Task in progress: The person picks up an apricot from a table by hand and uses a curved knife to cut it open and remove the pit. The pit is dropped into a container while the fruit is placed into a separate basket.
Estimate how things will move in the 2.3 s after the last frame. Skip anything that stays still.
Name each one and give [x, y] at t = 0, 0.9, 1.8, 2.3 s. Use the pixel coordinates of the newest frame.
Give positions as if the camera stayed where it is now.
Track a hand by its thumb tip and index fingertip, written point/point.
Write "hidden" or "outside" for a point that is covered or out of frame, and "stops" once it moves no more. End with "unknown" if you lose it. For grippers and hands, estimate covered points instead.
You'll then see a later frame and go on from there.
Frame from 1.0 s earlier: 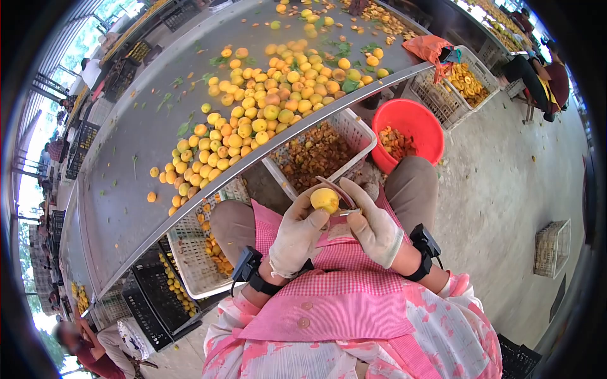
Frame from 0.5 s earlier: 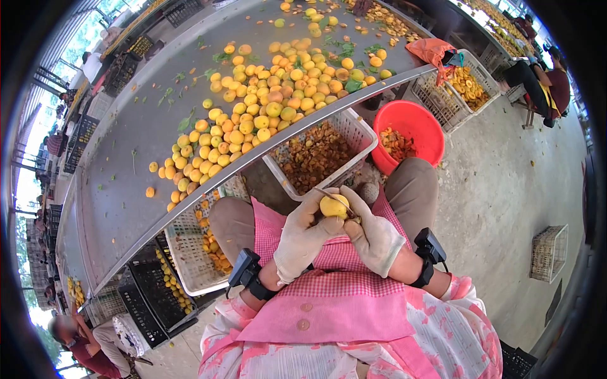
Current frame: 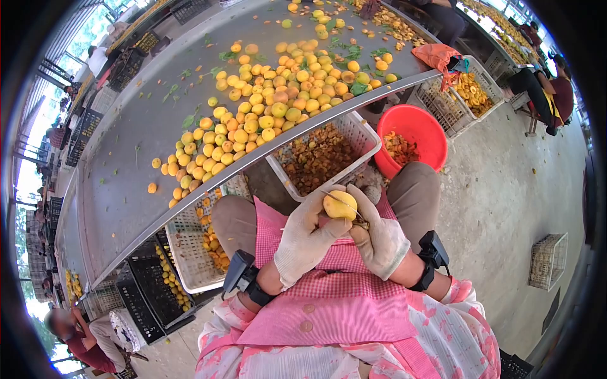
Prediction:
left hand: [348, 218]/[345, 191] [344, 219]/[329, 183] stops
right hand: [350, 229]/[357, 185] [341, 228]/[348, 182] [343, 229]/[348, 184] [344, 231]/[344, 188]

